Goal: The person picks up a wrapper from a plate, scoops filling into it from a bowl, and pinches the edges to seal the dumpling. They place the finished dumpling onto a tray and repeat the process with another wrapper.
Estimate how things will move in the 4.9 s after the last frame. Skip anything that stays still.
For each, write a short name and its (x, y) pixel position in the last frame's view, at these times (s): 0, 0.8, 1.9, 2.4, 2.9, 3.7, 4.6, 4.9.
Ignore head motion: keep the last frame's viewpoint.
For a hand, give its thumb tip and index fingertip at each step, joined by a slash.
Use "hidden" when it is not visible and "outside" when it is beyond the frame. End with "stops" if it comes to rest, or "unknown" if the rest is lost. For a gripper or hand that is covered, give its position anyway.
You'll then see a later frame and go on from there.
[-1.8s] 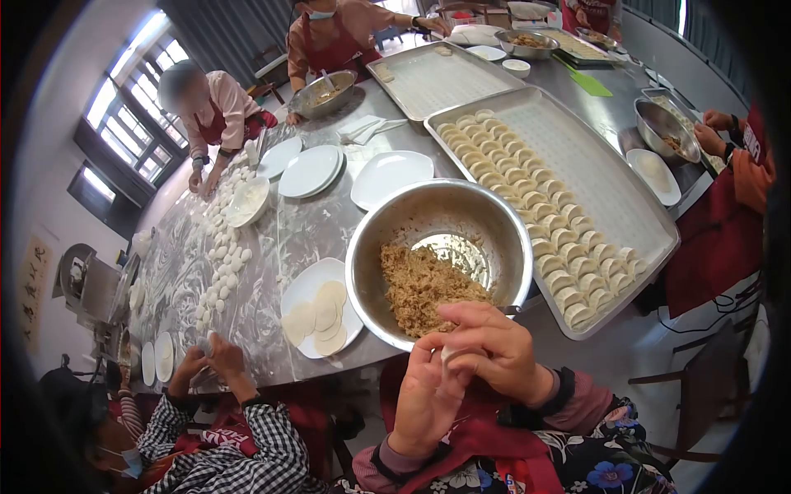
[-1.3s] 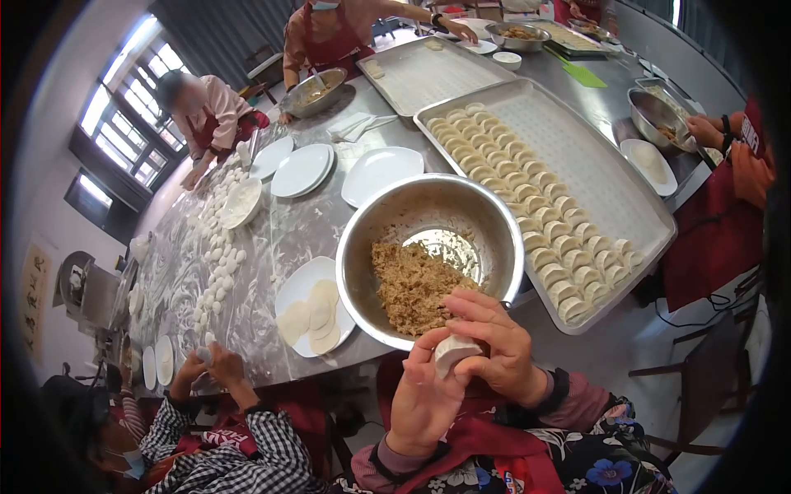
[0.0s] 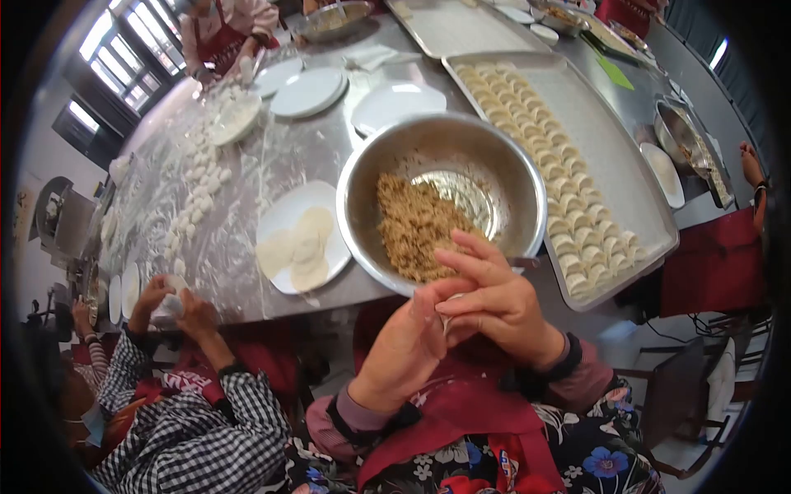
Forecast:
pleated crescent dumpling: (450, 314) (459, 316) (498, 324) (628, 232) (616, 220) stops
left hand: (416, 284)/(472, 278) (446, 292)/(484, 286) (461, 304)/(513, 283) (550, 361)/(563, 336) (465, 345)/(464, 332) (431, 315)/(425, 303) (463, 336)/(468, 326) (465, 338)/(470, 329)
right hand: (456, 317)/(445, 306) (463, 343)/(462, 332) (506, 348)/(522, 282) (639, 239)/(641, 218) (621, 224)/(619, 217) (623, 223)/(619, 213) stops

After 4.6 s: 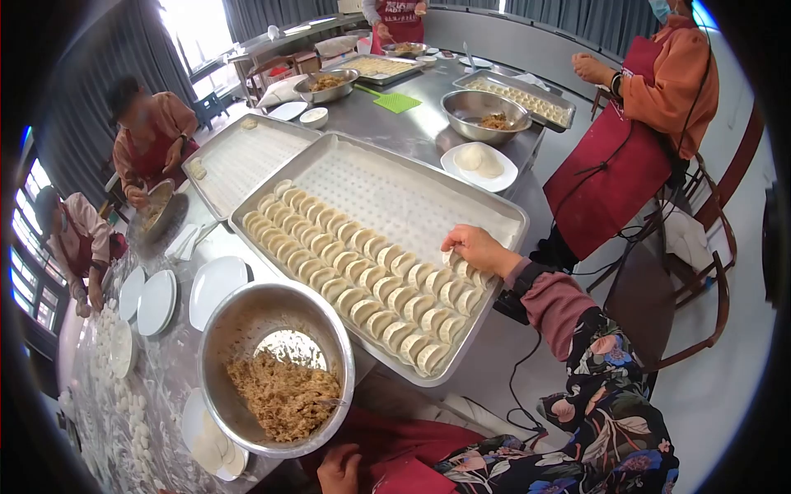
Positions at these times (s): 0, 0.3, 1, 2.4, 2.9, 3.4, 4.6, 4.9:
round dumpling wrapper: hidden hidden hidden hidden hidden (216, 436) (229, 457) (229, 458)
flat metal filling spatula: (329, 405) (329, 405) (329, 405) (335, 399) (335, 400) (336, 401) (289, 404) (295, 393)
left hand: (356, 456)/(355, 447) (358, 457)/(357, 448) (306, 487)/(304, 477) (208, 447)/(205, 435) (206, 446)/(203, 434) (204, 450)/(201, 449) (223, 469)/(219, 450) (221, 474)/(219, 449)
right hand: (456, 251)/(446, 250) (455, 255)/(444, 255) (460, 252)/(455, 247) (356, 399)/(343, 385) (359, 406)/(350, 394) (368, 405)/(358, 398) (299, 400)/(293, 395) (314, 372)/(313, 373)

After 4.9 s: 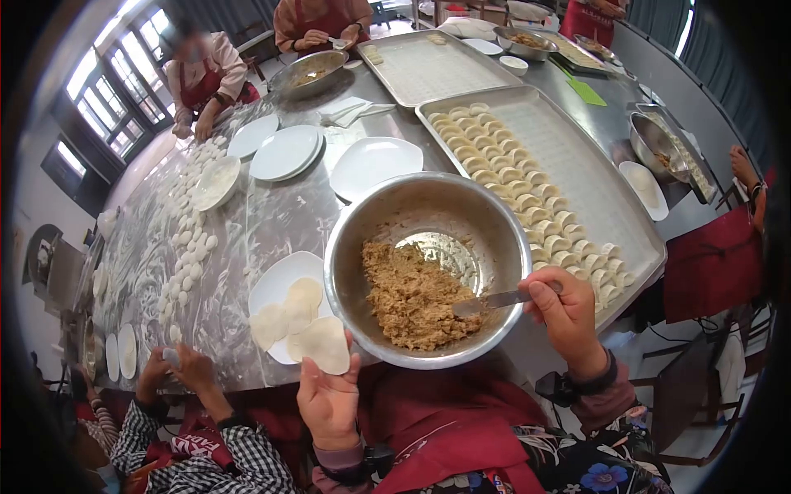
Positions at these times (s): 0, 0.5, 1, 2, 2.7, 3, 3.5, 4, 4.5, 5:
round dumpling wrapper: (321, 343) (343, 352) (340, 356) (397, 336) (368, 340) (388, 344) (353, 331) (328, 352) (330, 356) (333, 360)
flat metal filling spatula: (501, 299) (480, 311) (470, 301) (445, 363) (421, 367) (459, 340) (483, 328) (475, 306) (458, 320) (458, 319)
left hand: (301, 359)/(310, 329) (316, 367)/(330, 335) (317, 373)/(331, 336) (343, 346)/(389, 309) (318, 351)/(362, 315) (326, 354)/(379, 316) (294, 347)/(330, 310) (283, 370)/(300, 333) unknown
right hand: (532, 286)/(523, 287) (498, 296)/(494, 299) (502, 290)/(495, 290) (485, 404)/(474, 401) (467, 402)/(455, 401) (522, 326)/(508, 320) (549, 320)/(535, 315) (509, 305)/(502, 300) (490, 324)/(483, 318) (498, 322)/(491, 317)

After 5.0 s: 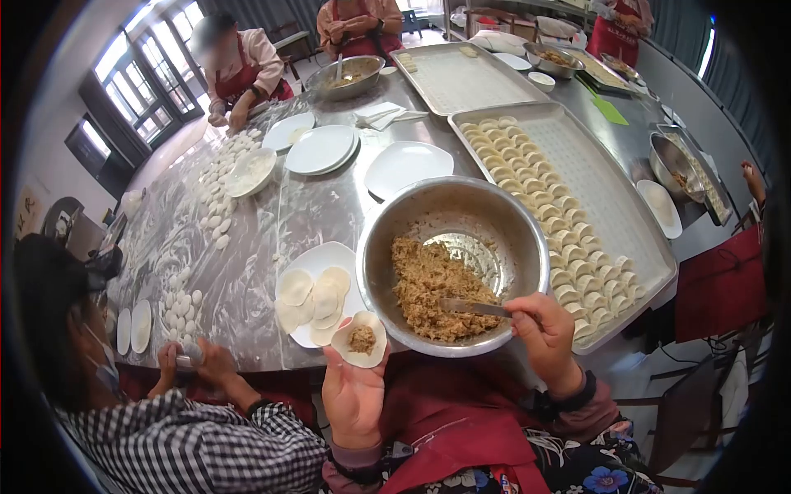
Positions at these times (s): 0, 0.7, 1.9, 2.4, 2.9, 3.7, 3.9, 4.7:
round dumpling wrapper: (360, 340) (365, 342) (404, 339) (394, 341) (424, 353) (417, 363) (446, 367) (446, 368)
flat metal filling spatula: (481, 308) (466, 318) (462, 339) (465, 332) (484, 319) (516, 307) stops
left hand: (324, 349)/(342, 319) (330, 350)/(353, 322) (345, 345)/(395, 315) (345, 349)/(390, 318) (364, 346)/(421, 325) (359, 359)/(413, 331) (386, 356)/(442, 334) (458, 380)/(453, 345)
right hand: (517, 313)/(510, 307) (500, 314)/(490, 311) (526, 347)/(519, 342) (523, 335)/(511, 329) (531, 289)/(517, 292) (527, 317)/(524, 301) (499, 363)/(497, 347) (473, 360)/(478, 349)

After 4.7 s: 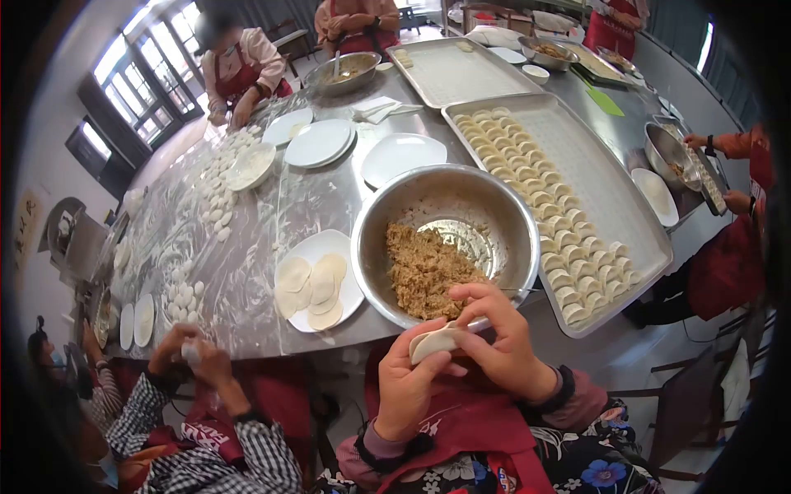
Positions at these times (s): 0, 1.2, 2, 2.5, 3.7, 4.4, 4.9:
round dumpling wrapper: (435, 343) (450, 352) (451, 348) (458, 354) (454, 352) (446, 344) (440, 350)
left hand: (447, 356)/(442, 322) (452, 362)/(437, 327) (449, 352)/(439, 322) (462, 362)/(451, 326) (454, 362)/(455, 334) (447, 355)/(438, 317) (447, 356)/(435, 318)
right hand: (461, 334)/(465, 324) (474, 353)/(481, 340) (475, 354)/(481, 344) (478, 349)/(484, 338) (464, 353)/(470, 342) (461, 347)/(465, 339) (456, 349)/(458, 336)

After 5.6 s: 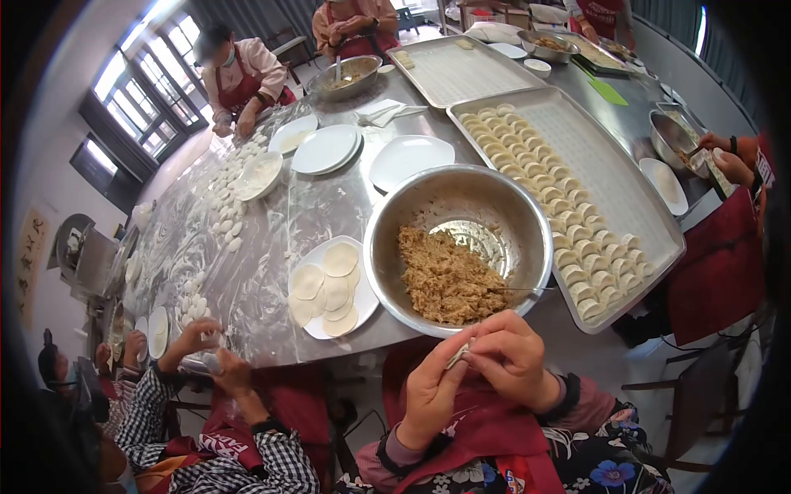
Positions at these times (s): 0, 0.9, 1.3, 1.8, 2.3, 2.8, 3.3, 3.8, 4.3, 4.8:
round dumpling wrapper: (460, 354) (465, 353) (466, 352) (464, 361) (466, 359) (475, 381) (464, 366) (458, 342) (468, 340) (506, 344)
left hand: (461, 361)/(462, 328) (466, 361)/(466, 331) (465, 362)/(458, 324) (464, 369)/(462, 332) (463, 370)/(459, 331) (471, 376)/(475, 351) (470, 366)/(469, 342) (468, 354)/(454, 322) (445, 354)/(457, 314) (451, 349)/(493, 307)
right hand: (468, 355)/(472, 346) (468, 355)/(473, 345) (468, 351)/(470, 342) (462, 362)/(466, 352) (463, 362)/(466, 353) (471, 386)/(454, 369) (466, 372)/(462, 365) (465, 347)/(457, 340) (476, 342)/(467, 323) (516, 336)/(511, 318)

